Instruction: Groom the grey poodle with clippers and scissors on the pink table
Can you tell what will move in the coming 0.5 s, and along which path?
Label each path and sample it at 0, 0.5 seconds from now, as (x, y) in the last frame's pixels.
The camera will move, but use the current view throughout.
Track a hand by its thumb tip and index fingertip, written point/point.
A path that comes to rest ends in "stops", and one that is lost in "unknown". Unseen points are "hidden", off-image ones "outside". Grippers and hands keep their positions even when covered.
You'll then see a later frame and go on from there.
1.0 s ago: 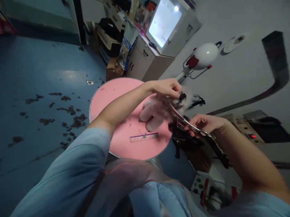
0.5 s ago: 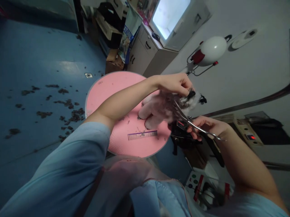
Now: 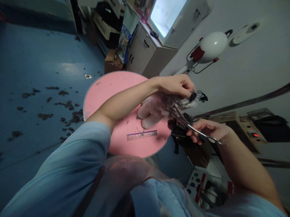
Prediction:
left hand: (186, 92)/(183, 91) (183, 100)/(179, 98)
right hand: (212, 141)/(188, 135) (204, 140)/(186, 133)

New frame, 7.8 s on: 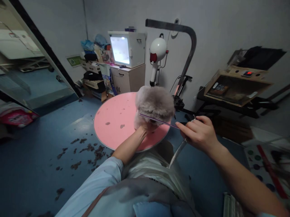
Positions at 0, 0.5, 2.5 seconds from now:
curved steel grooming scissors: (183, 145) (188, 146) (151, 166)
purple metal grooming comb: (159, 120) (158, 121) (149, 126)
left hand: (146, 112)/(158, 109) (154, 109)/(156, 110) (153, 109)/(157, 109)
right hand: (181, 128)/(177, 124) (185, 123)/(179, 121) (149, 146)/(151, 153)

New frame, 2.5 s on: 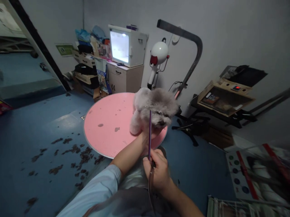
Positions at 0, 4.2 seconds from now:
curved steel grooming scissors: (151, 181) (164, 130)
purple metal grooming comb: (150, 134) (132, 137)
grey poodle: (153, 110) (146, 110)
left hand: (154, 114)/(158, 116) (143, 116)/(147, 113)
right hand: (149, 157)/(151, 166) (174, 142)/(161, 135)

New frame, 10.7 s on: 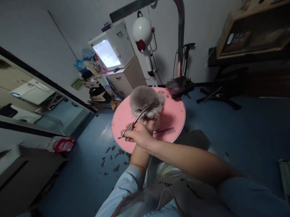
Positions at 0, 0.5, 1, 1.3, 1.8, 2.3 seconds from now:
curved steel grooming scissors: (135, 122) (134, 126) (174, 134) (165, 131) (187, 145) (168, 133)
purple metal grooming comb: (163, 131) (163, 131) (163, 131) (158, 134) (181, 126) (173, 111)
right hand: (121, 135)/(126, 129) (119, 138)/(125, 130) (153, 137)/(152, 136) (165, 134)/(162, 131) (184, 136)/(180, 136) (169, 125)/(167, 121)

